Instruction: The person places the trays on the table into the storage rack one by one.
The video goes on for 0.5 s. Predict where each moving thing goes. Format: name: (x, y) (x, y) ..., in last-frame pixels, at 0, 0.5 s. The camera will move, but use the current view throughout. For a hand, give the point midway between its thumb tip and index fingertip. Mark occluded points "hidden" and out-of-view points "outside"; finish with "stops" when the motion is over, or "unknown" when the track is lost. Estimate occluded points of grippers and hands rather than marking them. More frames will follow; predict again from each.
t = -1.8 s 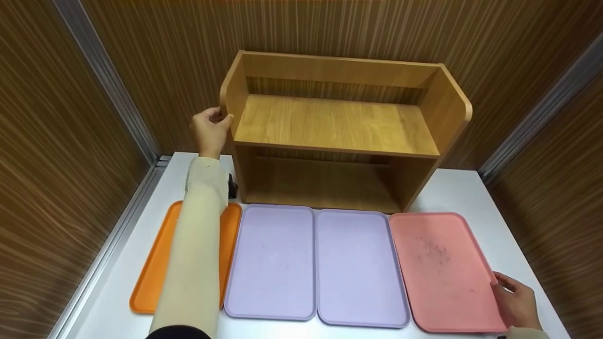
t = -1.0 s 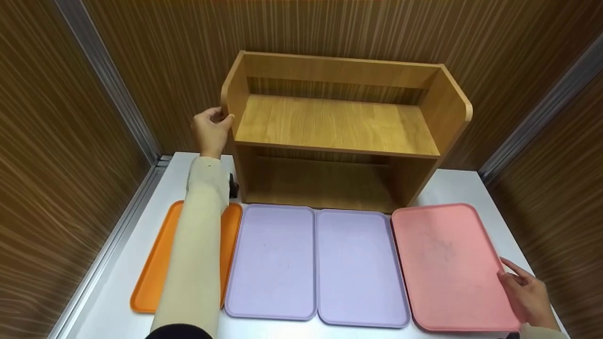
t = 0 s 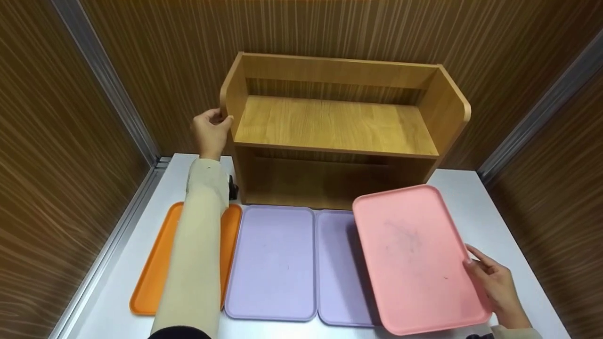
pink tray: (420, 258) (395, 246)
right hand: (468, 248) (445, 236)

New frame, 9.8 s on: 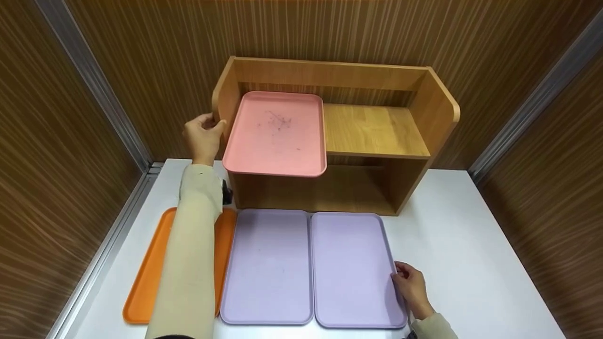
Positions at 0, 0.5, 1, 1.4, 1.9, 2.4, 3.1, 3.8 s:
lavender tray: (356, 268) (357, 267) (358, 264) (360, 263) (363, 261) (369, 253) (386, 233) (391, 215)
right hand: (399, 267) (401, 262) (402, 255) (403, 254) (409, 252) (416, 246) (438, 230) (446, 210)

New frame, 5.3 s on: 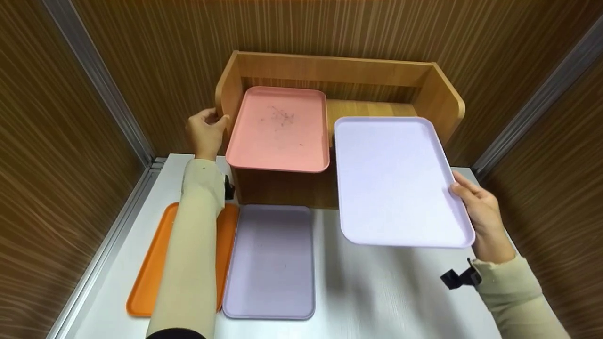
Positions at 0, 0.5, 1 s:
lavender tray: hidden (395, 164) (390, 152)

